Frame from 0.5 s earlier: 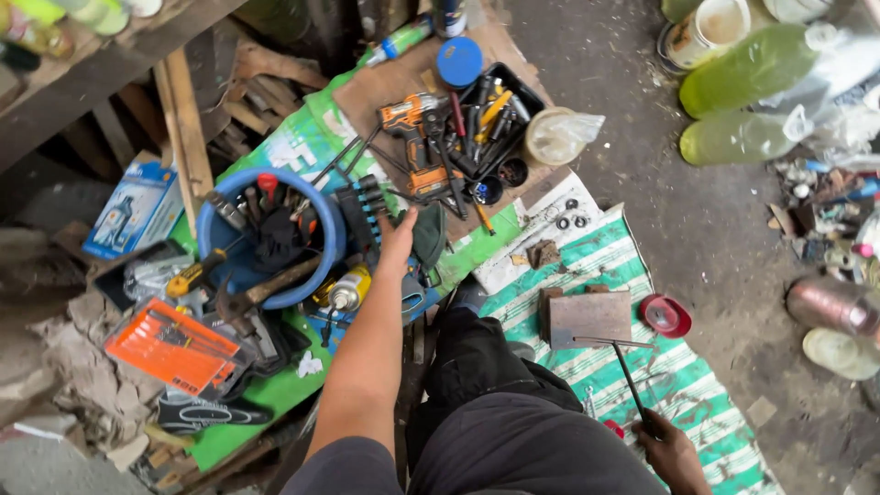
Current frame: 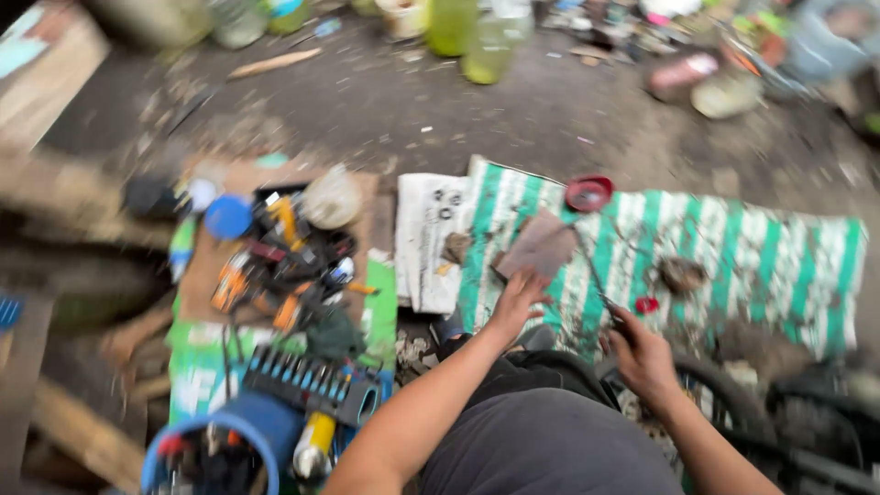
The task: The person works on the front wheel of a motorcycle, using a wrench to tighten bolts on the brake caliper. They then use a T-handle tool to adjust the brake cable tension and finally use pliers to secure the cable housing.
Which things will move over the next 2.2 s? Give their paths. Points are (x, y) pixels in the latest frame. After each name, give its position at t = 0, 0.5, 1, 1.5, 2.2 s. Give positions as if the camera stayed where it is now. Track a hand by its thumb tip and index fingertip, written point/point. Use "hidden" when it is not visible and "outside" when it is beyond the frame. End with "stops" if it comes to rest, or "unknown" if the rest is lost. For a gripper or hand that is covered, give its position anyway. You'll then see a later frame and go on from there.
black T-handle socket wrench: (595, 278) (653, 265) (802, 288) (832, 363) (766, 356)
left hand: (536, 275)/(532, 270) (711, 314)/(728, 312) (810, 377)/(820, 366) (812, 349)/(821, 353) (749, 341)/(729, 336)
right hand: (611, 334)/(613, 308) (744, 345)/(702, 337) (846, 373)/(805, 364) (831, 355)/(812, 352) (774, 311)/(742, 326)

